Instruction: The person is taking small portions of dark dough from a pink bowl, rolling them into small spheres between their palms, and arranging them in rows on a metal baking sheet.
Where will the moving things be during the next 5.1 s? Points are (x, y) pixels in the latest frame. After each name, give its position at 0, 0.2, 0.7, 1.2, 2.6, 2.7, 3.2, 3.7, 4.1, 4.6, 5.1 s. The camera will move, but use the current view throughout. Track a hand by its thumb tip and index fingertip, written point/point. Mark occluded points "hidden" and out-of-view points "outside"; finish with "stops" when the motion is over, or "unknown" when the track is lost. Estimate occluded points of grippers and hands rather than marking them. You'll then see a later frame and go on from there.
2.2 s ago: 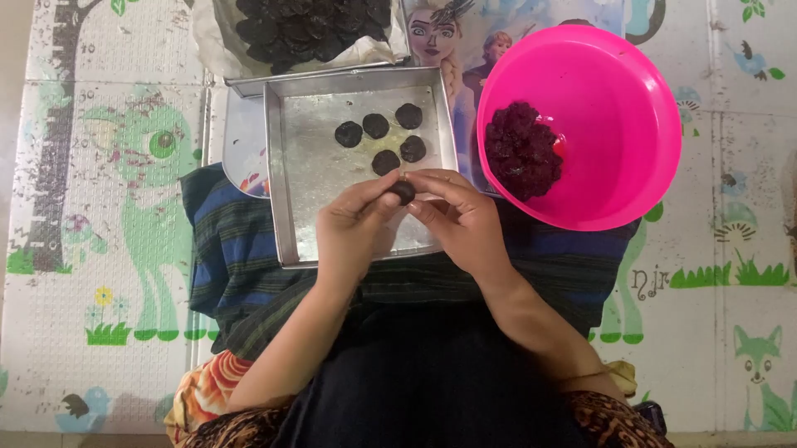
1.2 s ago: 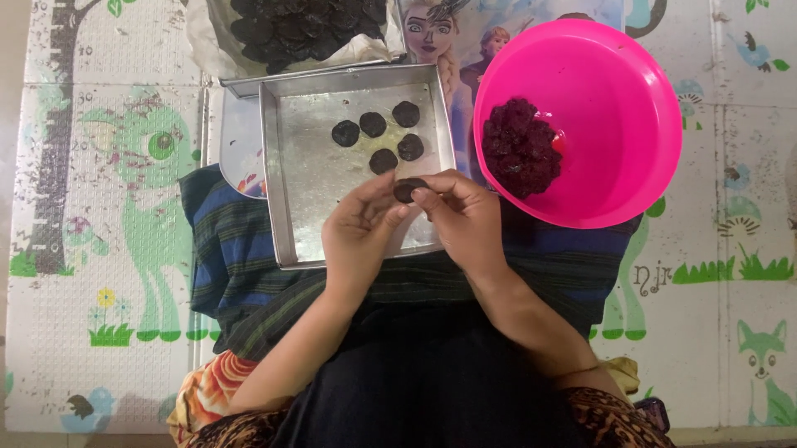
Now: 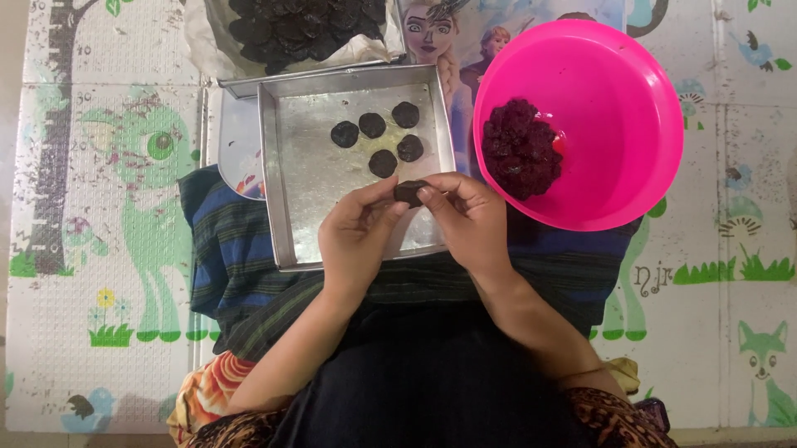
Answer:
dark dough piece: (411, 192) (404, 194) (409, 197) (399, 198) (406, 197) (408, 202) (393, 202) (349, 183) stops
left hand: (406, 207)/(394, 179) (390, 201)/(385, 183) (404, 208)/(395, 182) (404, 203)/(396, 184) (397, 209)/(371, 163) (393, 211)/(371, 165) (396, 204)/(381, 168) (345, 191)/(349, 153) (333, 168)/(336, 138) (389, 211)/(391, 188) (380, 222)/(382, 197)
right hand: (417, 190)/(414, 183) (414, 195)/(411, 177) (414, 196)/(409, 189) (413, 204)/(408, 191) (415, 199)/(415, 180) (413, 203)/(412, 191) (427, 201)/(420, 168) (578, 220)/(576, 195) (578, 154)/(578, 124) (505, 152)/(519, 116) (534, 121)/(529, 112)

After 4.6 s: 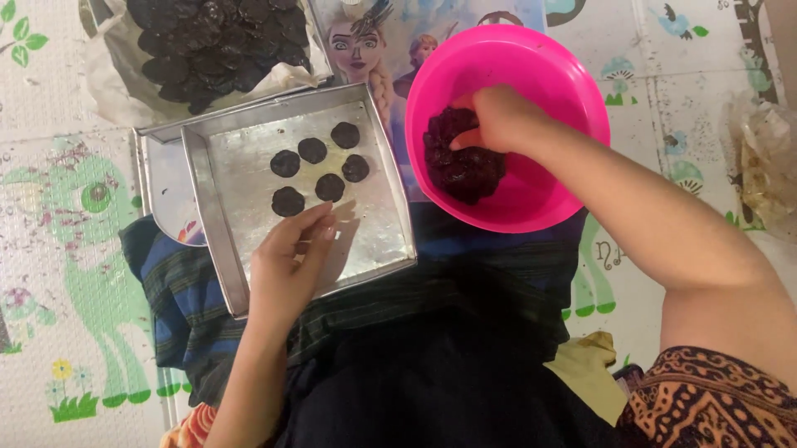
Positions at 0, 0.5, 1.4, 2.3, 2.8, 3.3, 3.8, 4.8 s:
dark dough piece: hidden hidden (370, 197) (334, 225) (336, 230) (337, 233) (330, 231) (352, 223)
left hand: (331, 231)/(330, 207) (324, 243)/(323, 216) (364, 213)/(369, 178) (322, 214)/(331, 204) (326, 222)/(337, 199) (328, 224)/(335, 199) (322, 223)/(330, 200) (312, 211)/(358, 193)
right hand: (446, 146)/(455, 107) (468, 112)/(462, 103) (434, 176)/(409, 144) (481, 171)/(496, 172) (502, 143)/(484, 120) (486, 146)/(466, 140) (482, 169)/(477, 148) (400, 206)/(399, 188)

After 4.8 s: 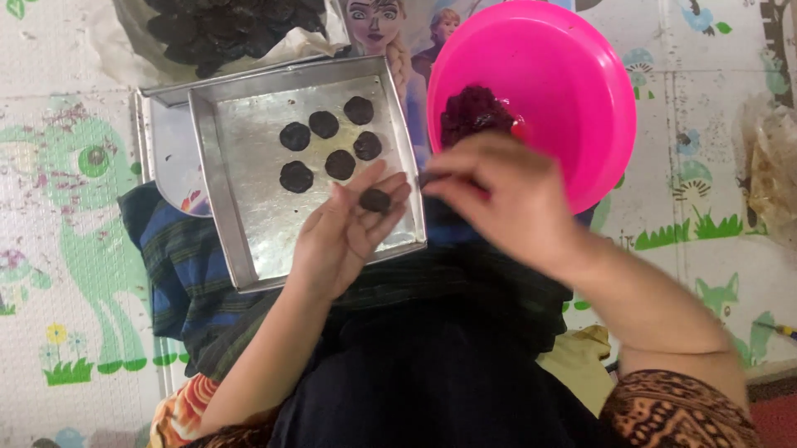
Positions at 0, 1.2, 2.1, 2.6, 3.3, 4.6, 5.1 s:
dark dough piece: (375, 200) hidden hidden hidden hidden (354, 208) (373, 199)
left hand: (335, 184)/(382, 169) (294, 270)/(268, 169) (311, 166)/(345, 128) (292, 131)/(343, 116) (279, 166)/(335, 134) (348, 217)/(351, 161) (341, 212)/(343, 173)
right hand: (430, 186)/(433, 166) (295, 162)/(331, 64) (308, 179)/(286, 100) (298, 230)/(283, 156) (303, 231)/(288, 147) (370, 218)/(354, 160) (370, 212)/(364, 184)

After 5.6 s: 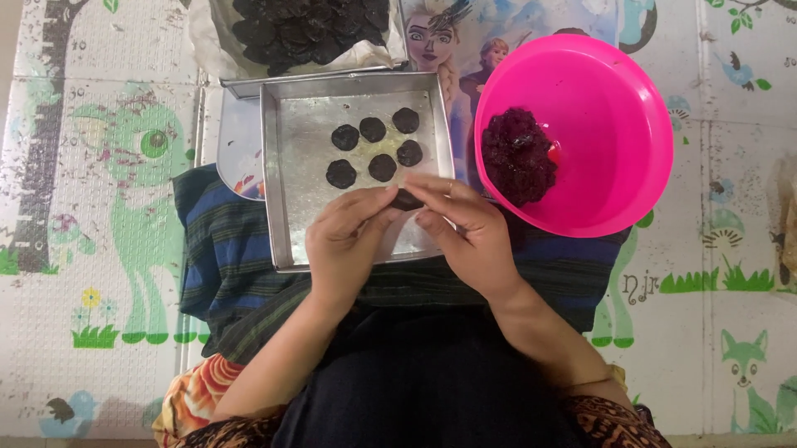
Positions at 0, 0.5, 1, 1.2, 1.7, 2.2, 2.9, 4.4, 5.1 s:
left hand: (400, 212)/(393, 191) (398, 205)/(405, 192) (400, 212)/(391, 187) (397, 211)/(390, 175) (398, 210)/(390, 177) (403, 212)/(392, 183) (394, 211)/(384, 171) (406, 216)/(373, 153) (392, 204)/(381, 184)

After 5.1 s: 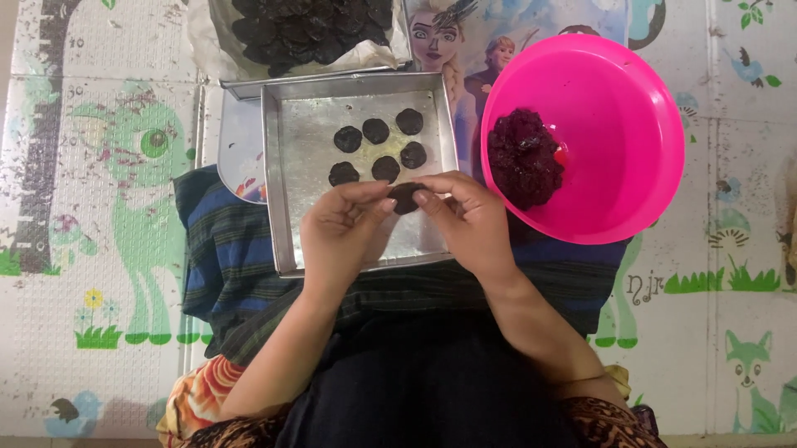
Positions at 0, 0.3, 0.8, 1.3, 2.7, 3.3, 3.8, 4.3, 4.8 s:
dark dough piece: (406, 197) (406, 202) (400, 207) (401, 203) (318, 126) (312, 123) stops
dark dough piece: hidden hidden hidden hidden hidden hidden hidden (561, 126) (552, 159)
left hand: (392, 203)/(382, 183) (393, 205)/(384, 178) (392, 207)/(384, 177) (396, 214)/(369, 159) (312, 128)/(321, 107) (313, 117)/(315, 95) (368, 208)/(375, 190) (454, 204)/(451, 162) (548, 160)/(557, 133)
right hand: (415, 194)/(411, 183) (403, 202)/(401, 193) (409, 200)/(406, 193) (402, 201)/(402, 192) (648, 249)/(646, 224) (582, 165)/(587, 130) (513, 162)/(518, 140) (541, 146)/(555, 103) (555, 179)/(572, 140)

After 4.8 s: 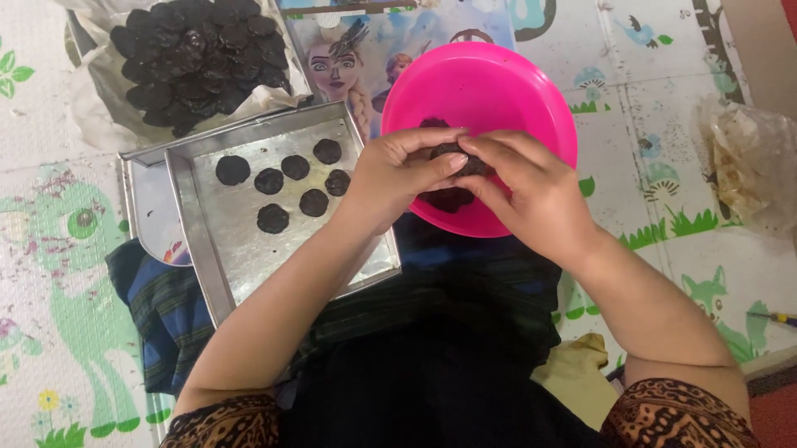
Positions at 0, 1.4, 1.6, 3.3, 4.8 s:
dark dough piece: (458, 159) hidden (397, 199) hidden hidden
left hand: (456, 161)/(461, 133) (399, 164)/(409, 144) (387, 217)/(384, 165) (323, 210)/(335, 185) (320, 200)/(314, 160)
right hand: (465, 177)/(467, 140) (405, 192)/(407, 159) (435, 153)/(440, 71) (276, 279)/(252, 210) (287, 308)/(267, 235)

